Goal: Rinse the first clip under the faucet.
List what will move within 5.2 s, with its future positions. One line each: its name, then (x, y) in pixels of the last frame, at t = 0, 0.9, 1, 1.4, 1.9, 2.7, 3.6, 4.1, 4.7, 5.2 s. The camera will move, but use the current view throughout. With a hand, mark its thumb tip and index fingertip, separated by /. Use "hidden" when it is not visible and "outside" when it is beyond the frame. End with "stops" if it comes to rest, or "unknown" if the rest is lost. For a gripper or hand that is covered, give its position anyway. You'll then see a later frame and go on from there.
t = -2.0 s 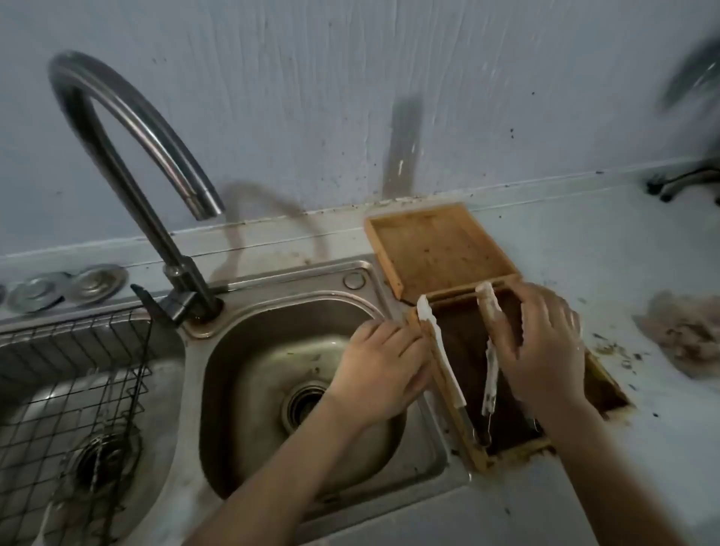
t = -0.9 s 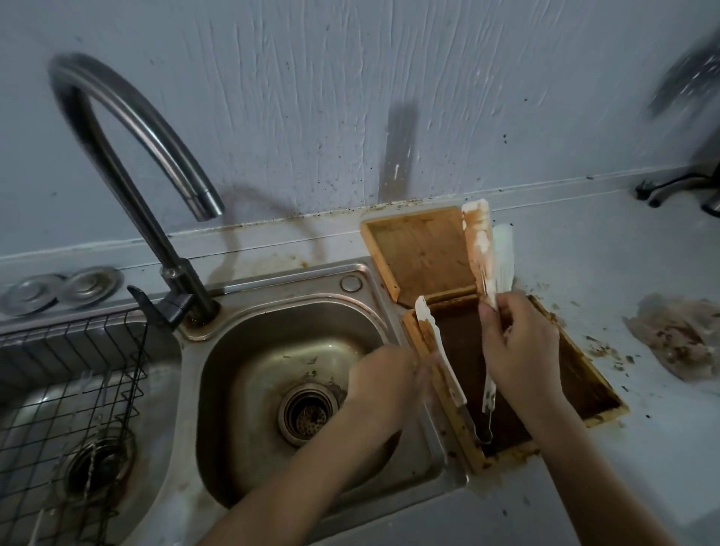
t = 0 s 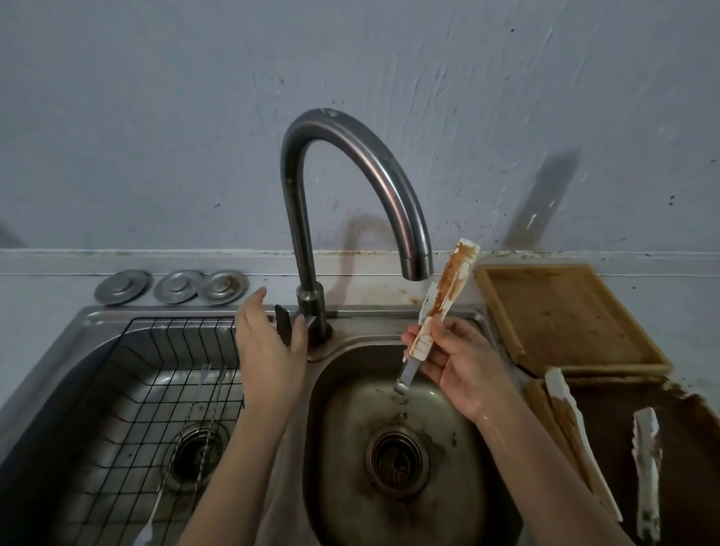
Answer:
white tongs with metal hinge: (440, 308) (442, 312) (442, 312) (442, 314) (444, 315) (449, 320) (415, 319) (411, 321) (414, 319) (395, 319)
left hand: (302, 316)/(268, 292) (286, 321)/(286, 324) (286, 322)/(287, 325) (282, 325)/(286, 324) (281, 325)/(289, 324) (383, 364)/(391, 378) (379, 364)/(394, 401) (374, 372)/(386, 402) (378, 370)/(389, 404) (385, 374)/(396, 367)
right hand: (427, 322)/(422, 324) (430, 317)/(424, 319) (430, 316)/(424, 319) (432, 319)/(425, 320) (434, 317)/(425, 318) (427, 327)/(425, 325) (391, 356)/(387, 333) (381, 347)/(381, 344) (379, 352)/(381, 348) (403, 362)/(387, 331)

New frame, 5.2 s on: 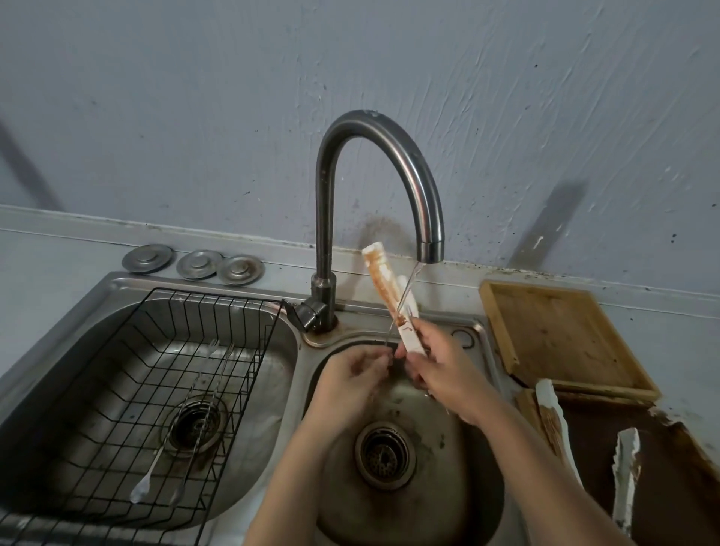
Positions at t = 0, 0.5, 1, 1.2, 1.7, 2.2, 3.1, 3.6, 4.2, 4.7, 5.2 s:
white tongs with metal hinge: (401, 310) (372, 350) (383, 350) (399, 360) (419, 363) (433, 363) (428, 362) (395, 343) (387, 330) (405, 339) (436, 348)
left hand: (386, 357)/(397, 352) (391, 369)/(400, 368) (390, 341)/(407, 356) (372, 345)/(411, 372) (380, 347)/(405, 378) (387, 347)/(404, 373) (407, 358)/(395, 366) (344, 319)/(354, 328) (337, 318)/(348, 322) (352, 326)/(373, 342) (369, 341)/(381, 343)
right hand: (403, 349)/(392, 319) (382, 347)/(389, 370) (399, 337)/(410, 364) (418, 349)/(433, 371) (438, 357)/(455, 380) (455, 356)/(474, 380) (453, 355)/(470, 382) (419, 336)/(429, 362) (387, 326)/(413, 345) (415, 358)/(408, 356) (462, 347)/(462, 358)

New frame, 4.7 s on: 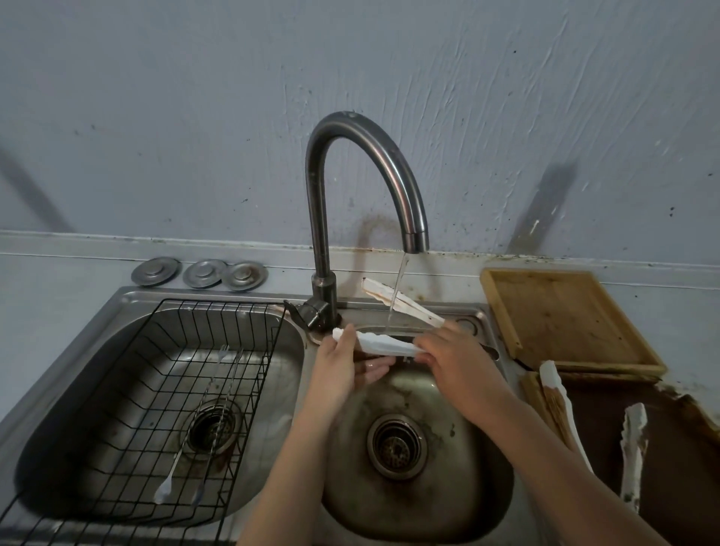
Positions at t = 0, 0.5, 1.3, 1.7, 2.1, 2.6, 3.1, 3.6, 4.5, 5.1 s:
white tongs with metal hinge: (405, 332) (436, 339) (441, 352) (433, 351) (438, 344) (439, 347) (432, 349) (452, 356) (452, 294) (384, 317)
left hand: (353, 322)/(374, 337) (371, 336)/(382, 338) (386, 352)/(385, 351) (361, 310)/(384, 312) (360, 302)/(377, 292) (395, 319)/(398, 309) (411, 351)/(415, 347) (409, 330)/(404, 301) (386, 337)/(390, 328) (383, 349)/(382, 321)
right hand: (416, 350)/(409, 348) (462, 336)/(464, 347) (467, 352)/(462, 363) (441, 348)/(424, 355) (452, 343)/(432, 353) (459, 353)/(449, 375) (445, 356)/(426, 377) (458, 364)/(444, 386) (441, 321)/(435, 312) (382, 344)/(368, 332)

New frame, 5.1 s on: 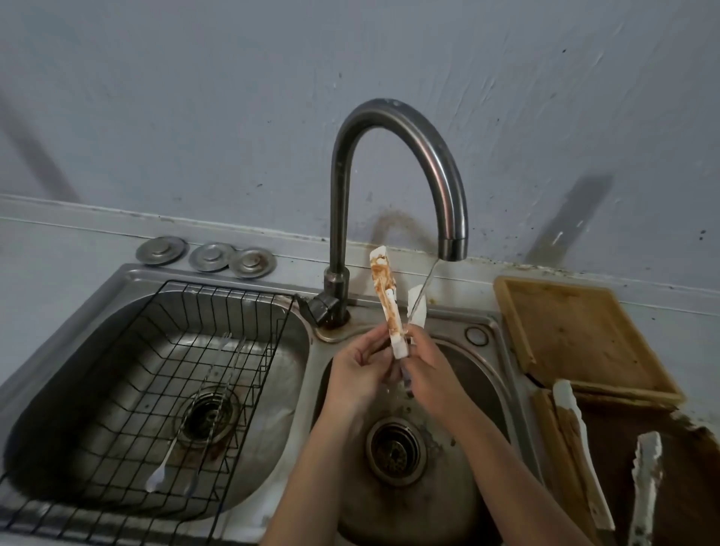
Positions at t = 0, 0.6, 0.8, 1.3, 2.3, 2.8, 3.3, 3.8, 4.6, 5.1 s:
white tongs with metal hinge: (399, 321) (402, 327) (397, 329) (398, 324) (395, 333) (416, 362) (437, 356) (447, 383) (468, 345) (455, 348)
left hand: (395, 354)/(397, 325) (403, 359)/(402, 339) (398, 362)/(392, 338) (409, 347)/(420, 341) (417, 348)/(420, 348) (387, 344)/(408, 355) (419, 352)/(431, 364) (378, 354)/(415, 386) (415, 337)/(393, 317) (377, 324)/(382, 324)
right hand: (394, 349)/(381, 335) (401, 356)/(380, 341) (405, 352)/(380, 343) (422, 337)/(413, 357) (421, 348)/(413, 359) (439, 361)/(449, 387) (466, 366)/(472, 385) (478, 384)/(495, 413) (476, 383)/(465, 364) (469, 387)/(473, 351)

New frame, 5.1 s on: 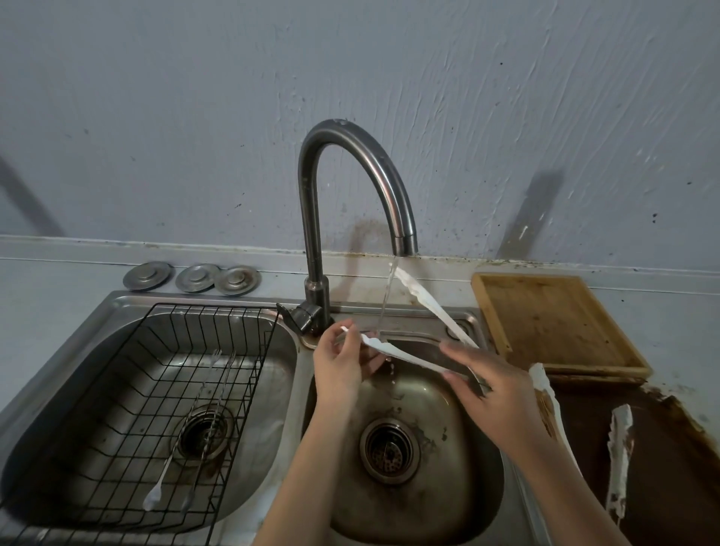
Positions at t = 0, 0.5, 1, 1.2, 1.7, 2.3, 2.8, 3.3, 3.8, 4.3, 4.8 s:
white tongs with metal hinge: (428, 340) (434, 349) (416, 361) (411, 360) (421, 374) (408, 372) (406, 370) (395, 362) (370, 346) (375, 343) (360, 371)
left hand: (355, 325)/(359, 324) (369, 336)/(385, 335) (364, 312)/(381, 310) (362, 312)/(379, 309) (389, 328)/(406, 321) (403, 338)/(408, 357) (389, 325)/(401, 322) (357, 316)/(366, 328) (366, 365)/(389, 363) (360, 377)/(379, 377) (322, 356)/(337, 372)
right hand: (442, 374)/(442, 340) (462, 363)/(460, 338) (418, 370)/(411, 377) (408, 377)/(401, 375) (432, 352)/(420, 413) (420, 360)/(418, 407) (415, 356)/(416, 404) (405, 348)/(399, 373) (356, 310)/(354, 284) (370, 303)/(376, 295) (367, 355)/(388, 366)

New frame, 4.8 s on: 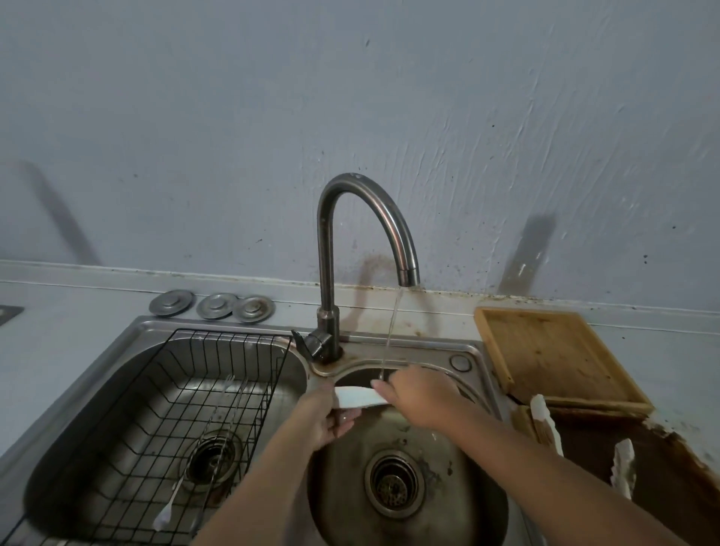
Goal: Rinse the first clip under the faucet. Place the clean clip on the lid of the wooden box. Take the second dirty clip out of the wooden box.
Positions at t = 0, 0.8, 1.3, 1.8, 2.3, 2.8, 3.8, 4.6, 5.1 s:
white tongs with metal hinge: (367, 396) (411, 354) (406, 422) (498, 352) (552, 359) (546, 352) hidden (532, 344) (532, 344)
white tongs with metal hinge: (588, 459) (588, 459) (588, 459) (588, 459) (588, 459) (588, 459) (500, 351) (428, 344) (427, 346)
metal faucet lever: (306, 344) (309, 329) (309, 329) (305, 337) stops
left hand: (331, 382)/(345, 397) (315, 349)/(299, 330) (312, 352)/(299, 330) (344, 333)/(298, 324) (493, 380)/(516, 370) (490, 390)/(515, 368) (426, 353)/(446, 348) (311, 323)/(310, 326) (306, 330)/(308, 330)
right hand: (374, 380)/(394, 392) (432, 358)/(425, 394) (405, 433)/(435, 429) (502, 363)/(521, 384) (547, 358)/(581, 368) (552, 352)/(557, 353) (529, 302)/(514, 317) (463, 306)/(451, 309) (459, 309)/(447, 312)

